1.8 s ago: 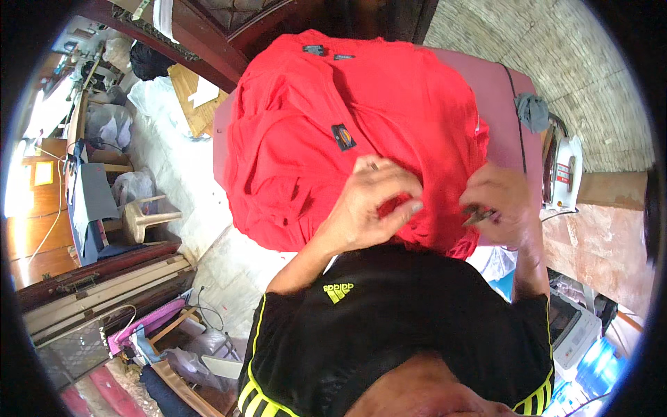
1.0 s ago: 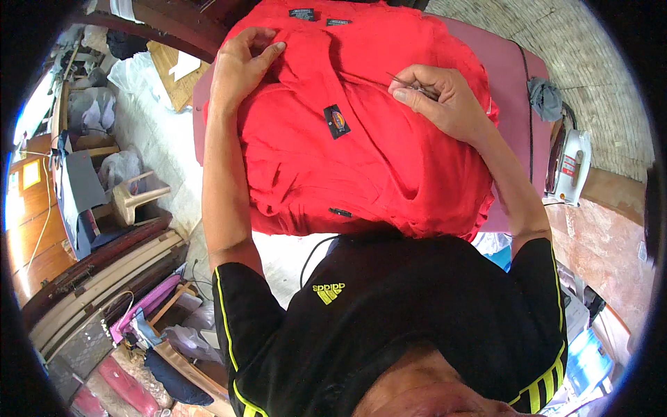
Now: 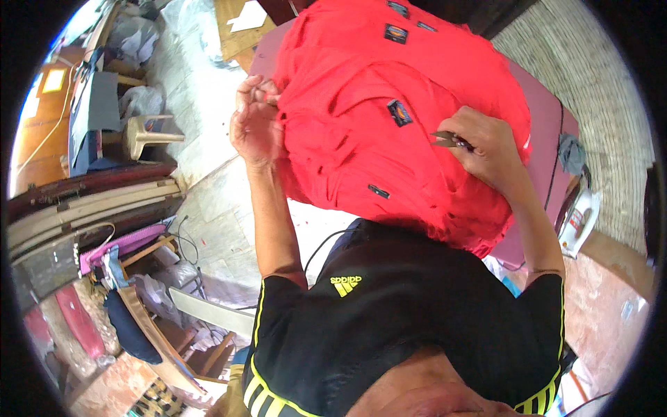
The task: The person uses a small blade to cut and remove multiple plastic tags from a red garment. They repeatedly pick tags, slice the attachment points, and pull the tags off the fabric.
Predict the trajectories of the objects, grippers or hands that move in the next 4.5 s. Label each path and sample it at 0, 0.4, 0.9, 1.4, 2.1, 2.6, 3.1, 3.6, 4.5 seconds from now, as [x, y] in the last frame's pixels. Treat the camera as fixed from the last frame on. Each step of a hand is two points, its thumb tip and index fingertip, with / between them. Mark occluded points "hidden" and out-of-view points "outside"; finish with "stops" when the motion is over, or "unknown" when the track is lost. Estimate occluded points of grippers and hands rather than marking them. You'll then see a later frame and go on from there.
small metal thread snips: [453, 141] [365, 108] [444, 144] [462, 229] [431, 46] [411, 34] [409, 34] [401, 29] [510, 87]
red T-shirt with black label: [386, 136] [379, 139] [393, 135] [396, 144] stops
red T-shirt with black label: [422, 57] [422, 57] [422, 57] [422, 57] [410, 66] [403, 69] [402, 71] [400, 71] [445, 77]
left hand: [241, 106]/[259, 78] [247, 105]/[266, 76] [291, 87]/[279, 78] [296, 83]/[317, 64] [387, 27]/[401, 23] [384, 11]/[389, 9] [389, 23]/[393, 19] [387, 19]/[389, 16] [430, 35]/[425, 25]
right hand: [449, 142]/[442, 126] [361, 116]/[340, 87] [434, 151]/[435, 136] [462, 228]/[476, 220] [425, 49]/[435, 46] [416, 39]/[421, 37] [413, 39]/[420, 36] [405, 32]/[411, 31] [493, 78]/[499, 76]

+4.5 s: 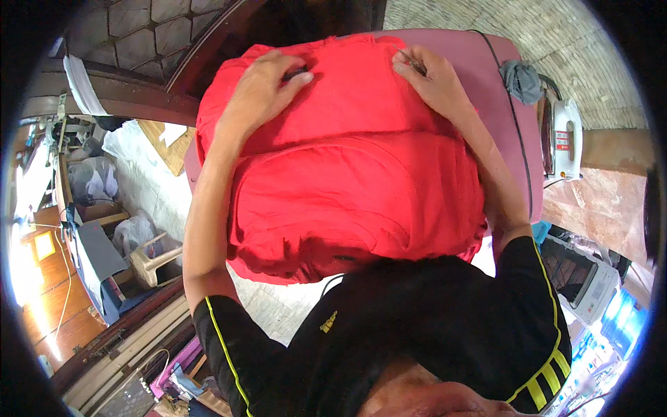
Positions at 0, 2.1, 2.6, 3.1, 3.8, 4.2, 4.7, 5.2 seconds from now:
small metal thread snips: [416, 66] [368, 232] [388, 235] [368, 206] [330, 216] [339, 204] [332, 221] [343, 205]
red T-shirt with black label: [349, 102] [338, 183] [336, 184] [332, 176] [323, 179] stops
left hand: [305, 77]/[297, 67] [359, 232]/[355, 239] [352, 267]/[343, 259] [343, 208]/[334, 200] [317, 220]/[315, 222] [323, 225]/[322, 224] [329, 230]/[329, 228] [337, 219]/[330, 216]
right hand: [394, 70]/[400, 61] [389, 233]/[385, 228] [397, 235]/[388, 226] [371, 218]/[371, 198] [346, 220]/[341, 211] [353, 210]/[348, 199] [355, 220]/[345, 214] [352, 212]/[348, 198]

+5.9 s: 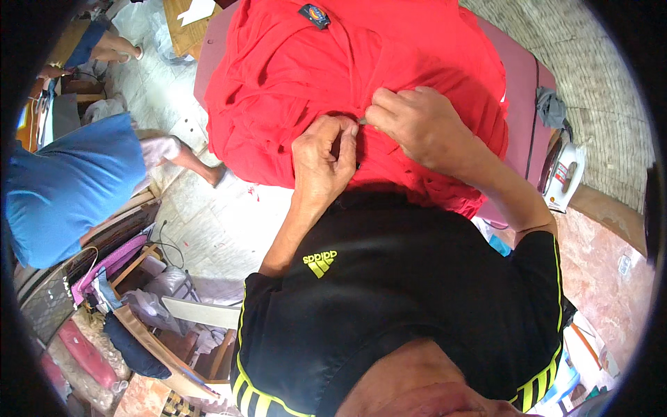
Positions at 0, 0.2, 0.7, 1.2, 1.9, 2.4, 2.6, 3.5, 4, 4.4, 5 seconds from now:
small metal thread snips: [363, 121] [389, 116] [397, 73] [427, 130] [435, 120] [440, 105] [434, 97] [428, 96] [415, 96] [424, 100] [408, 91]
red T-shirt with black label: [356, 83] [358, 81] [367, 80] [384, 78] [390, 78] [391, 76] [390, 77] [396, 76] [391, 74] stops
left hand: [348, 132]/[348, 130] [339, 181]/[335, 171] [377, 114]/[366, 93] [372, 103]/[373, 95] [390, 106]/[392, 100] [387, 97]/[383, 97] [389, 96]/[386, 91] [388, 87]/[383, 86] [378, 84]/[379, 76] [388, 88]/[392, 82] [390, 93]/[394, 88]
right hand: [385, 129]/[380, 119] [402, 124]/[392, 108] [399, 92]/[388, 73] [435, 126]/[436, 118] [444, 121]/[426, 105] [437, 114]/[436, 89] [433, 109]/[433, 87] [433, 109]/[427, 88] [427, 109]/[422, 96] [433, 112]/[426, 95] [423, 105]/[423, 97]

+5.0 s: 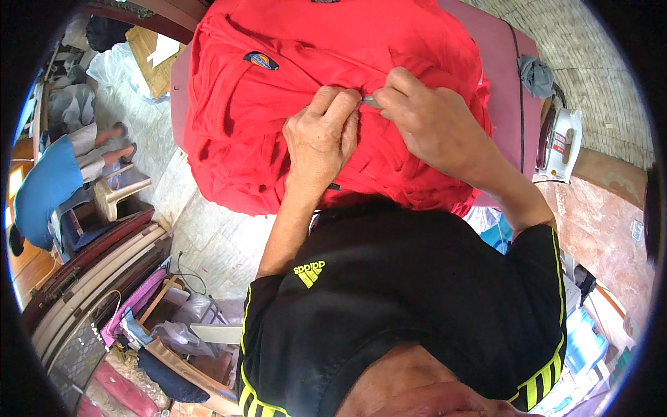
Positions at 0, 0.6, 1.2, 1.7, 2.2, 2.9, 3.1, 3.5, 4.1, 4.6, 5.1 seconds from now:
small metal thread snips: [370, 101] [403, 90] [382, 72] [411, 90] [394, 76] [392, 94] [395, 92] [393, 86] [382, 85] [396, 84] [385, 80]
red T-shirt with black label: [349, 83] [351, 71] [350, 67] [345, 81] [343, 83] [346, 85] [341, 87] [341, 86] [339, 91] [340, 85] [349, 84]
left hand: [354, 106]/[356, 101] [360, 111]/[360, 93] [364, 97]/[356, 87] [327, 66]/[331, 63] [314, 66]/[313, 60] [339, 94]/[336, 92] [305, 183]/[307, 187] [350, 121]/[333, 109] [321, 103]/[319, 106] [346, 111]/[338, 102] [345, 94]/[341, 91]
right hand: [389, 112]/[387, 104] [394, 106]/[389, 83] [383, 79]/[382, 71] [390, 109]/[396, 69] [396, 84]/[384, 70] [391, 94]/[387, 84] [394, 92]/[389, 82] [394, 90]/[387, 80] [386, 90]/[387, 82] [395, 90]/[391, 81] [391, 89]/[385, 79]

